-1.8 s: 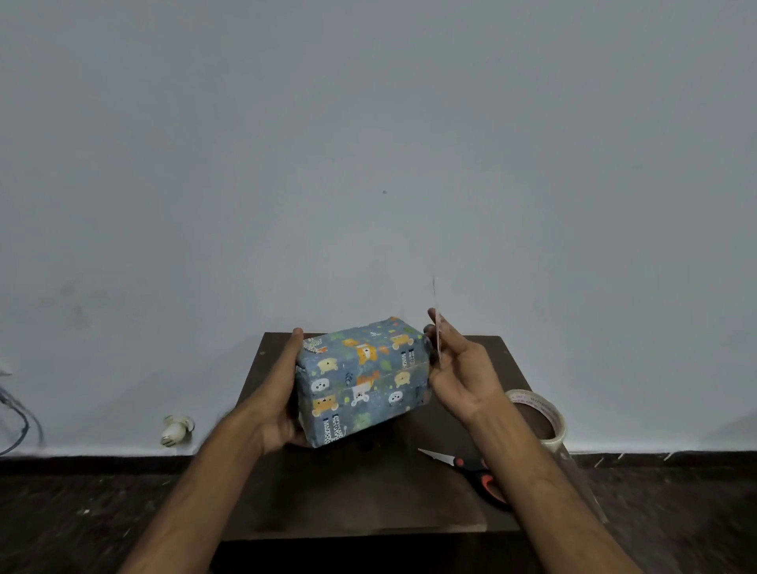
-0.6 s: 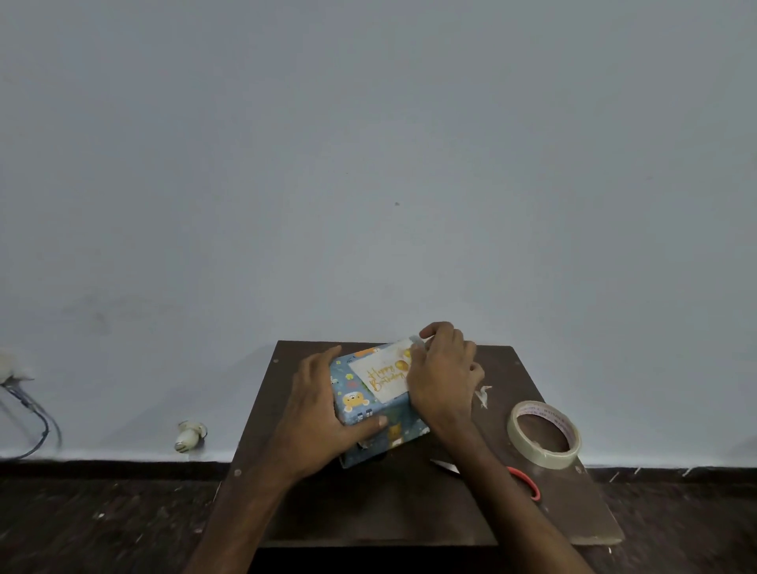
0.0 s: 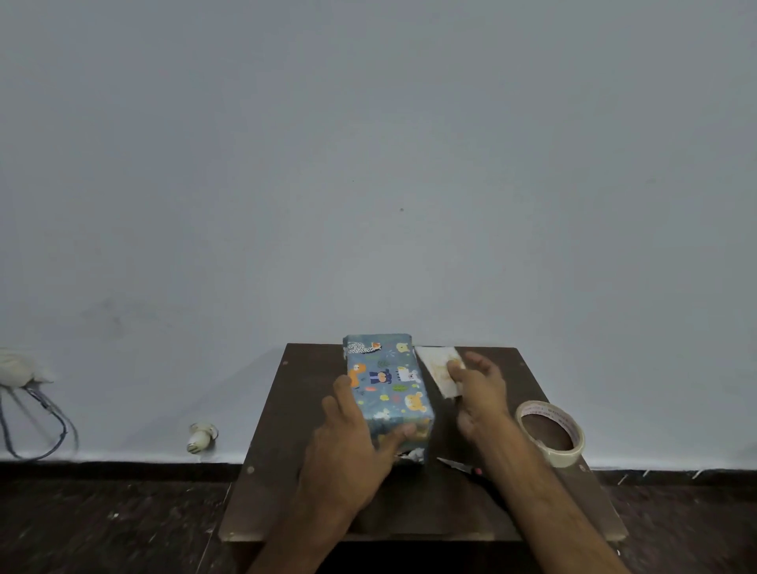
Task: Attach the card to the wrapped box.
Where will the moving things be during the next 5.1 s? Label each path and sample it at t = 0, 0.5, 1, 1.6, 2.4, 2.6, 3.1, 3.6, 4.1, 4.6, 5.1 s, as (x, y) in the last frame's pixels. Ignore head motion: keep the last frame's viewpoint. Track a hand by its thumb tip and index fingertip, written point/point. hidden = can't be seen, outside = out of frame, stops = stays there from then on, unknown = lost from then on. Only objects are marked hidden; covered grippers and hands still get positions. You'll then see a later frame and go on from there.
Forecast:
blue gift-wrapped box: (388, 391) (391, 383) (386, 393) (384, 403) (385, 401) (392, 399) (385, 406) (387, 407) (400, 422) stops
Happy Birthday card: (441, 368) (430, 345) (428, 350) (391, 366) (386, 369) (389, 368) stops
roll of clear tape: (550, 433) (550, 433) (550, 433) (550, 433) (550, 433) (550, 433) (550, 433) (550, 433) (545, 432) (498, 459) (466, 474)
left hand: (421, 421)/(361, 377) (371, 386)/(350, 344) (388, 406)/(324, 346) (384, 402)/(327, 353) (361, 384)/(348, 349) (358, 382)/(343, 345) (361, 383)/(346, 347) (362, 386)/(342, 350) (412, 388)/(403, 349) (505, 457)/(505, 432) (482, 487)/(472, 437)
right hand: (445, 368)/(462, 355) (438, 343)/(449, 331) (440, 343)/(447, 327) (405, 346)/(414, 329) (392, 369)/(401, 341) (404, 370)/(424, 324) (397, 411)/(419, 351) (395, 410)/(419, 350) (525, 454)/(534, 437) (502, 448)/(507, 420) (479, 477)/(497, 478)

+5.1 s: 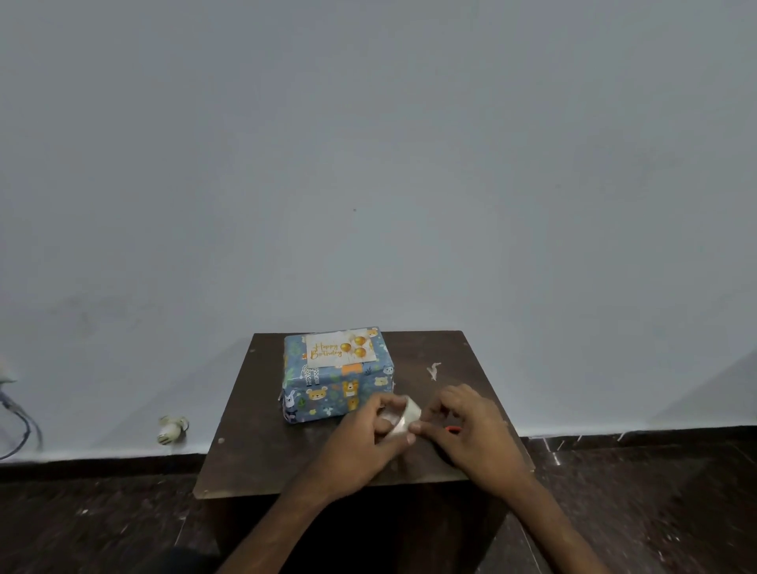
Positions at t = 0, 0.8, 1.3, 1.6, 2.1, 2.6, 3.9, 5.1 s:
roll of clear tape: (396, 419) (389, 433) (380, 422) (384, 421) (392, 422) (377, 419) (378, 435) (377, 440)
red and black scissors: (452, 431) (452, 431) (452, 431) (452, 431) (452, 431) (452, 431) (431, 438) (416, 420)
left hand: (414, 434)/(409, 397) (416, 420)/(413, 433) (403, 407)/(402, 426) (409, 403)/(408, 422) (416, 406)/(413, 420) (396, 402)/(395, 417) (395, 407)/(399, 421) (400, 418)/(400, 428)
right hand: (411, 426)/(425, 425) (417, 409)/(425, 395) (419, 388)/(405, 411) (407, 404)/(407, 409) (414, 403)/(415, 408) (459, 427)/(469, 433) (454, 466)/(442, 456) (429, 437)/(438, 440)

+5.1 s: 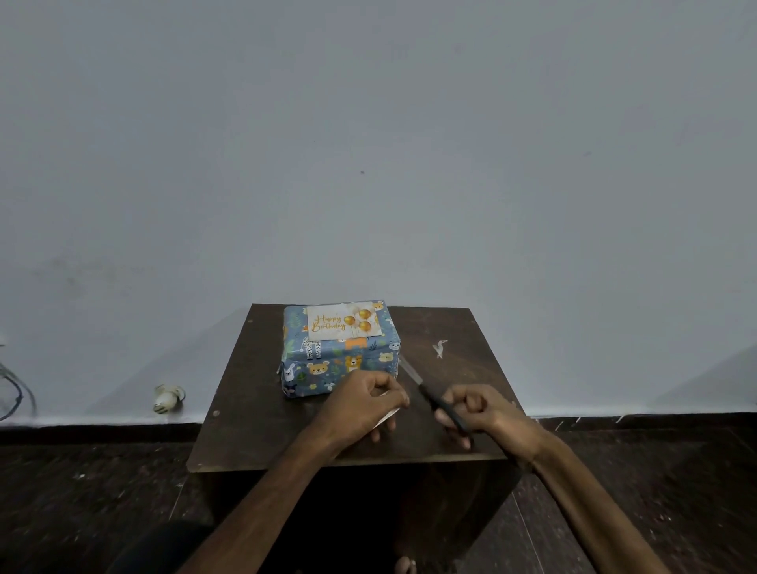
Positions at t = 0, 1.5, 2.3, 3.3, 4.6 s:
roll of clear tape: (383, 418) (366, 418) (368, 420) (377, 431) (369, 424)
red and black scissors: (435, 400) (431, 389) (431, 389) hidden (449, 421)
left hand: (406, 396)/(407, 406) (389, 377)/(392, 390) (394, 379)/(397, 394) (400, 386)/(403, 404) (389, 379)/(398, 392)
right hand: (437, 416)/(447, 419) (440, 349)/(440, 349) (426, 368)/(418, 376) (412, 377)/(408, 388) (455, 451)/(449, 433)

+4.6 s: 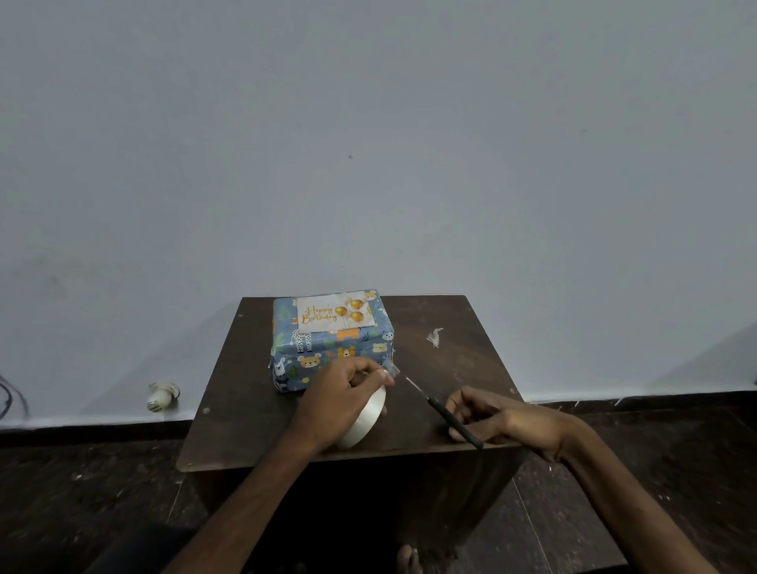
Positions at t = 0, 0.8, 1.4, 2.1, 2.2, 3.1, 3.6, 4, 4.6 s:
roll of clear tape: (363, 417) (361, 418) (358, 419) (355, 420) (356, 418) (361, 418) (374, 370) (460, 345) (450, 360)
red and black scissors: (444, 412) (415, 401) (417, 403) (437, 385) (444, 390) (441, 400) stops
small piece of clear tape: hidden hidden hidden (409, 363) (417, 371) hidden hidden (420, 386) (418, 388)
left hand: (383, 370)/(393, 383) (382, 374)/(390, 388) (384, 375)/(392, 391) (383, 375)/(391, 391) (381, 372)/(390, 388) (383, 376)/(380, 357) (351, 334)/(353, 329) (348, 315)/(345, 298) (351, 350)/(352, 321)
right hand: (452, 442)/(446, 423) (414, 418)/(430, 410) (413, 420)/(436, 415) (440, 399)/(466, 388) (451, 399)/(469, 388) (388, 376)/(386, 377) (384, 408)/(378, 385) (465, 369)/(462, 361) (419, 384)/(423, 389)

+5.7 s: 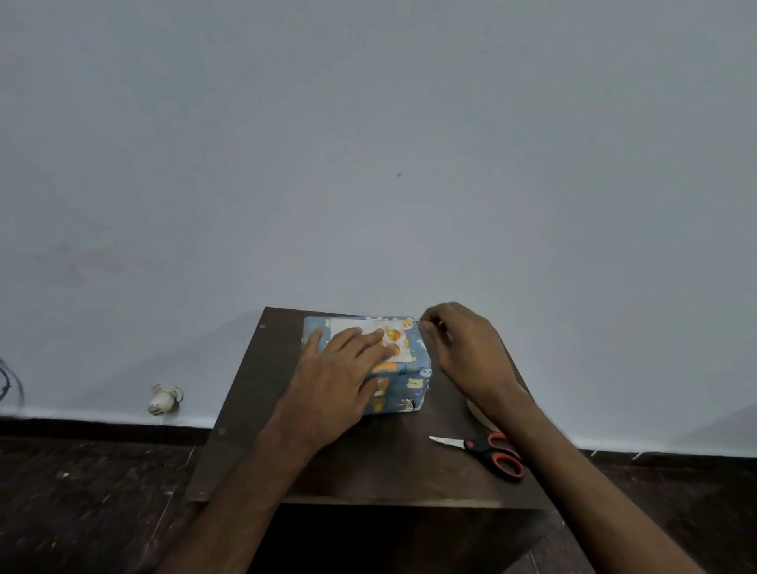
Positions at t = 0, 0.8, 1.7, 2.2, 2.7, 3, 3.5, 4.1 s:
roll of clear tape: (481, 414) (481, 414) (481, 414) (494, 386) (447, 413) (438, 437) (437, 452) (410, 447)
small piece of clear tape: (422, 324) (393, 323) hidden hidden hidden hidden hidden hidden
left hand: (378, 382)/(388, 349) (380, 378)/(384, 350) (379, 380)/(381, 343) (411, 378)/(410, 356) (436, 405)/(441, 404) (445, 429)/(431, 435) (451, 463)/(429, 455) (451, 452)/(430, 455)
right hand: (426, 325)/(425, 325) (406, 318)/(391, 316) (466, 316)/(450, 302) (497, 412)/(494, 406) (465, 451)/(469, 415) (465, 428)/(466, 407) (467, 431)/(471, 436) (453, 429)/(454, 435)

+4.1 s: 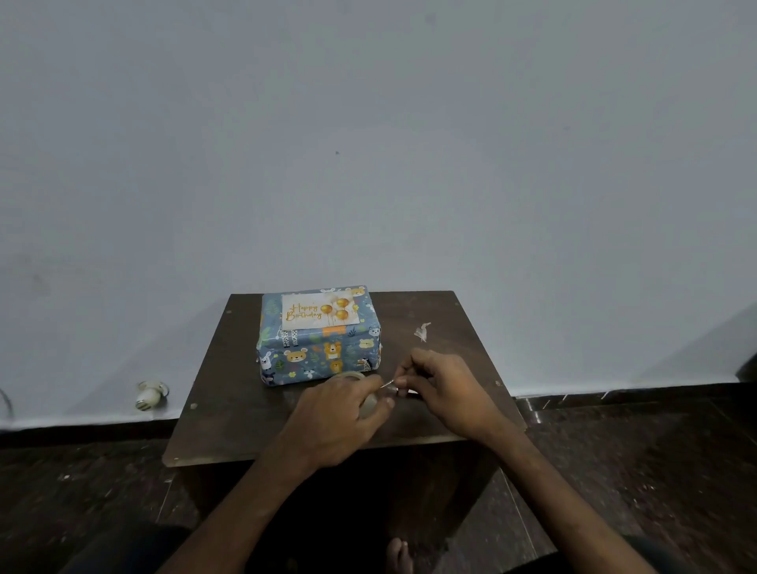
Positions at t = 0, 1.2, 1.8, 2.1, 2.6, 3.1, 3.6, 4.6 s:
roll of clear tape: (358, 395) (355, 398) (352, 398) (352, 398) (347, 399) (349, 400) (337, 403) (323, 404)
red and black scissors: (414, 394) (434, 393) (400, 400) (391, 396) (388, 392) (389, 401) (391, 392) (428, 390)
left hand: (393, 395)/(379, 402) (368, 363)/(368, 379) (363, 360)/(363, 376) (364, 361)/(364, 377) (360, 359)/(356, 376) (365, 361)/(361, 380) (358, 360)/(359, 377) (343, 363)/(346, 364)
right hand: (399, 377)/(399, 382) (449, 396)/(453, 394) (409, 428)/(403, 416) (384, 415)/(392, 410) (377, 409)/(397, 406) (375, 411)/(396, 414) (380, 410)/(405, 403) (443, 391)/(448, 384)

